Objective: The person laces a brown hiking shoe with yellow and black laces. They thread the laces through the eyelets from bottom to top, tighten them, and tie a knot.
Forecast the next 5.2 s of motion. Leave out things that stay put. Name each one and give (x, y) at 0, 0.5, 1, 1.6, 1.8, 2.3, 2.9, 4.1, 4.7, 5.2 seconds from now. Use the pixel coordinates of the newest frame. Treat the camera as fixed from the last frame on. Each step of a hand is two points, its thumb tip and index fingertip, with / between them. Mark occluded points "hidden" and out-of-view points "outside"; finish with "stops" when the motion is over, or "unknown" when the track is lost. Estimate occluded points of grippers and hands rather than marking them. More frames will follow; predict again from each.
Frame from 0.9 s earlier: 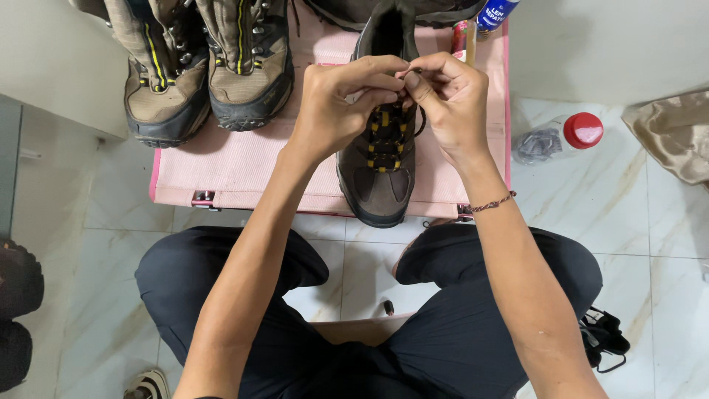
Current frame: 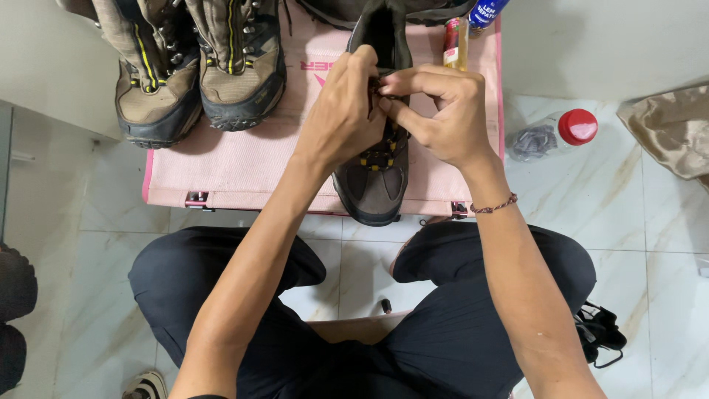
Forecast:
brown hiking shoe with yellow eyelets: (376, 139) (376, 139) (376, 139) (376, 139) (376, 139) (376, 139) (376, 139) (351, 139) (363, 116) (352, 105)
brown hiking shoe with yellow eyelets: (421, 9) (421, 9) (421, 9) (421, 9) (421, 9) (421, 9) (421, 9) (421, 9) outside outside
yellow and black shoelace: (384, 100) (381, 98) (381, 88) (376, 93) (377, 93) (400, 98) (402, 98) (370, 115) (378, 73) (378, 73)
left hand: (365, 101)/(374, 66) (375, 107)/(366, 62) (336, 87)/(338, 69) (333, 89)/(323, 68) (331, 93)/(333, 70) (378, 76)/(360, 81) (378, 71)/(375, 78) (374, 90)/(364, 87) (396, 131)/(360, 67) (381, 122)/(343, 59)
right hand: (382, 98)/(384, 88) (393, 92)/(392, 86) (409, 89)/(413, 89) (412, 100)/(418, 96) (411, 105)/(411, 100) (428, 101)/(421, 99) (431, 110)/(417, 92) (392, 128)/(385, 125) outside outside

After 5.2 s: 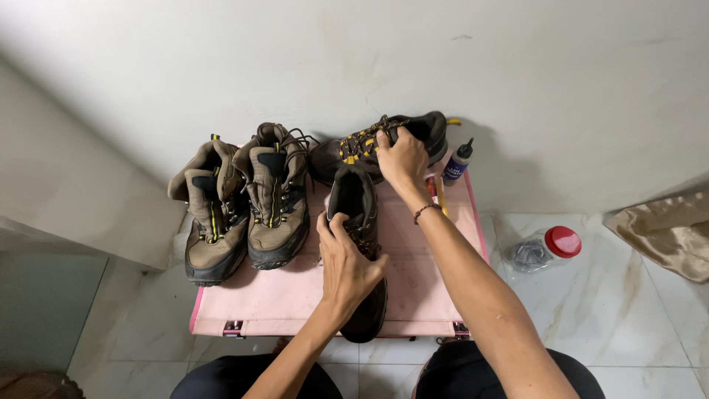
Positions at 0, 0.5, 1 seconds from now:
brown hiking shoe with yellow eyelets: (357, 246) (336, 228) (342, 230)
brown hiking shoe with yellow eyelets: (372, 149) (399, 154) (407, 240)
left hand: (379, 257)/(349, 216) (357, 251)/(311, 197) (360, 234)/(329, 188)
right hand: (380, 134)/(389, 142) (405, 128)/(424, 146) (410, 216)/(425, 215)

